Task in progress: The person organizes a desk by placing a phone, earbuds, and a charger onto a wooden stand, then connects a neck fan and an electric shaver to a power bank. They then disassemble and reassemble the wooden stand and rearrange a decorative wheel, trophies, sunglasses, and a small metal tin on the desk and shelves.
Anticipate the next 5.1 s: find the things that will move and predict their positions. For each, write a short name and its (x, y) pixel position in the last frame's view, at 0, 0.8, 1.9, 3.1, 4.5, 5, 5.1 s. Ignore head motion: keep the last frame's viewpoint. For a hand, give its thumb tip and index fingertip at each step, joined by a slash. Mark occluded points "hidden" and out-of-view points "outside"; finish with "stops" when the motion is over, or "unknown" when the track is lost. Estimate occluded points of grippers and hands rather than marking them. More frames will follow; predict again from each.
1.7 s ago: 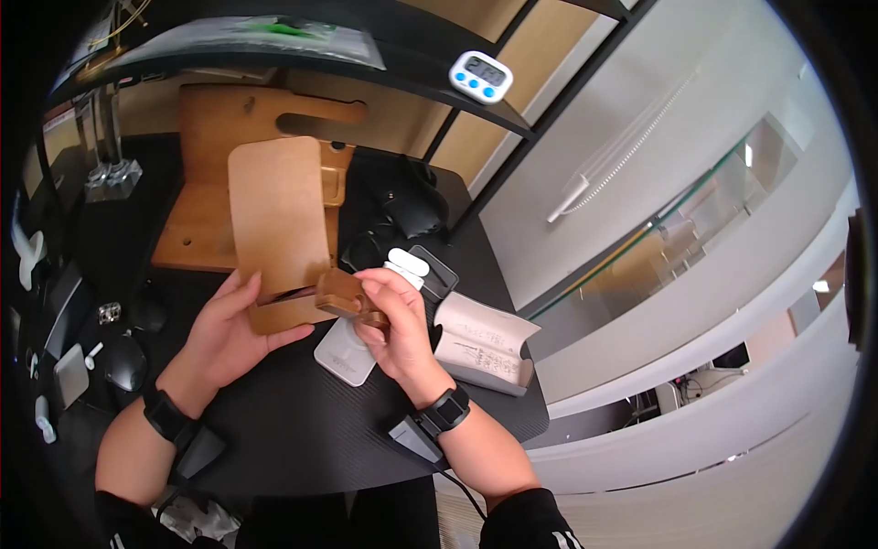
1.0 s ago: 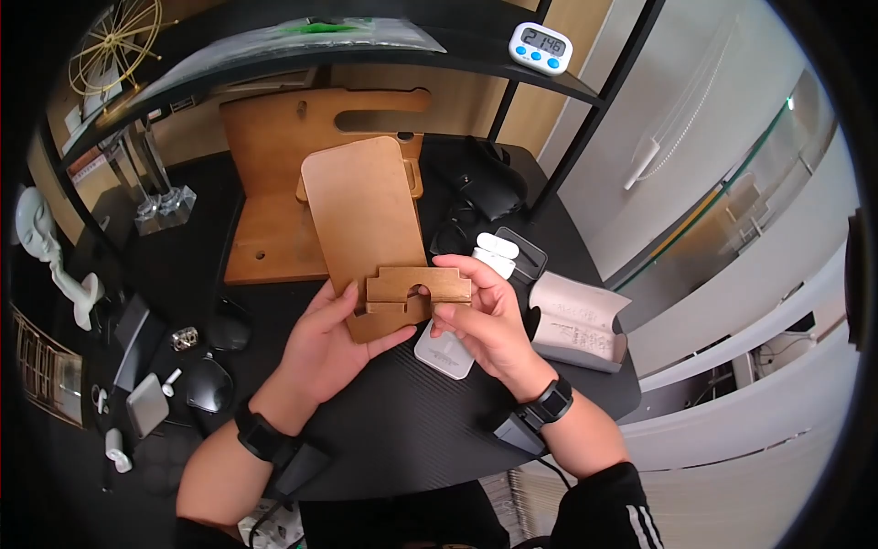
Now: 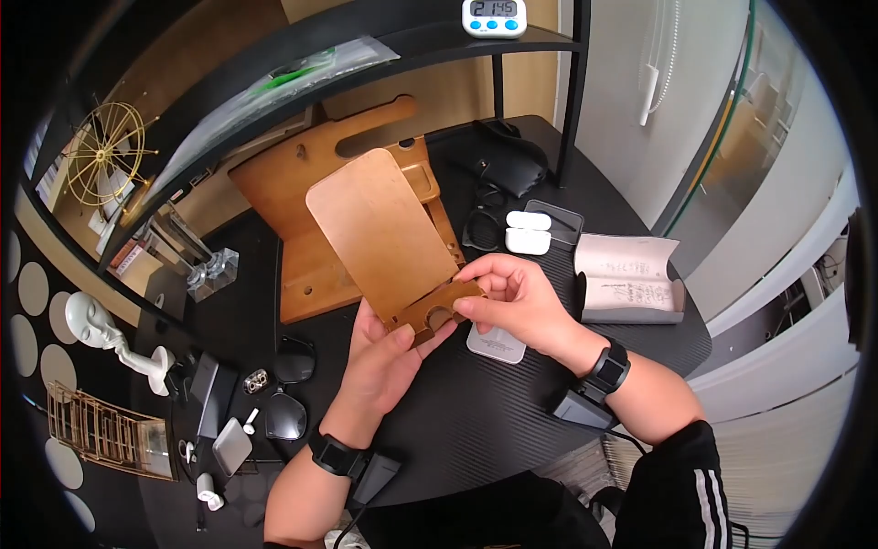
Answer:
rounded wooden backrest board: (383, 242) (390, 247) (405, 245) (232, 240) (255, 226) (262, 219) (265, 218)
small notched wooden ledge: (436, 309) (436, 310) (439, 317) (258, 282) (276, 277) (283, 271) (285, 270)
left hand: (408, 324)/(404, 269) (423, 337)/(402, 270) (424, 326)/(412, 281) (260, 286)/(241, 245) (225, 270)/(252, 254) (251, 261)/(261, 255) (252, 262)/(263, 255)
right hand: (459, 302)/(458, 281) (458, 302)/(462, 286) (456, 299)/(450, 279) (259, 286)/(280, 251) (280, 256)/(296, 244) (286, 250)/(301, 236) (287, 249)/(304, 236)

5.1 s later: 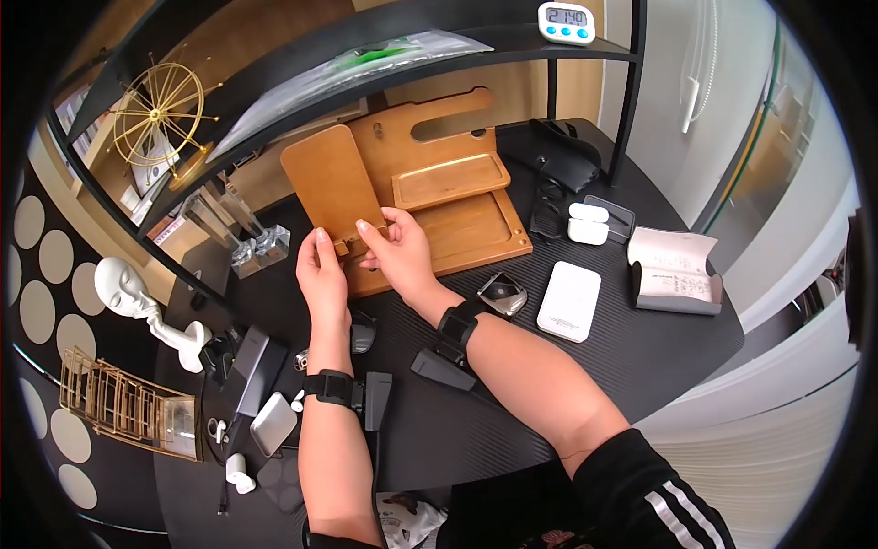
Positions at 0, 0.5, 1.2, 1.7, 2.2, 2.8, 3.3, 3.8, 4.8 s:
left hand: (318, 234)/(328, 229) (322, 240)/(332, 238) (332, 242)/(334, 232) (335, 243)/(334, 234) (336, 244)/(332, 234) (338, 240)/(336, 231) (340, 236)/(323, 231) (316, 228)/(332, 209) (296, 425)/(287, 370)
right hand: (362, 221)/(374, 213) (363, 234)/(380, 226) (368, 230)/(388, 224) (368, 230)/(388, 223) (369, 234)/(394, 229) (369, 247)/(395, 222) (361, 246)/(409, 220) (321, 216)/(348, 190) (238, 418)/(245, 368)

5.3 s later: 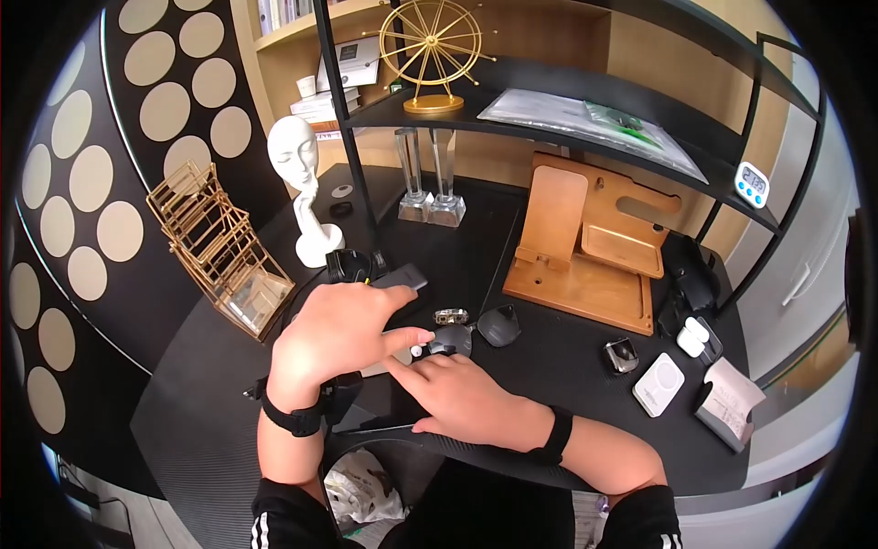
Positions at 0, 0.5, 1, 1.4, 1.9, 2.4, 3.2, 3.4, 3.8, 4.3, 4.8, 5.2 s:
black smartphone: (375, 404) (375, 404) (375, 404) (424, 410) (549, 324) (649, 208) (745, 224) (751, 226) (727, 224) (644, 184) (580, 202) (572, 213)
left hand: (423, 342)/(407, 300) (415, 341)/(398, 300) (412, 344)/(397, 298) (433, 356)/(419, 311) (485, 365)/(476, 329) (583, 254)/(584, 248) (650, 289)/(689, 235) (662, 301)/(692, 244) (651, 286)/(678, 233) (582, 214)/(587, 207) (534, 210)/(541, 198) (531, 219)/(537, 209)
right hand: (421, 424)/(393, 358) (426, 429)/(397, 368) (437, 437)/(401, 368) (454, 437)/(417, 374) (520, 278)/(532, 221) (639, 200)/(621, 173) (759, 207)/(704, 155) (765, 210)/(708, 153) (746, 196)/(678, 179) (627, 223)/(646, 175) (565, 252)/(601, 180) (564, 258)/(592, 193)

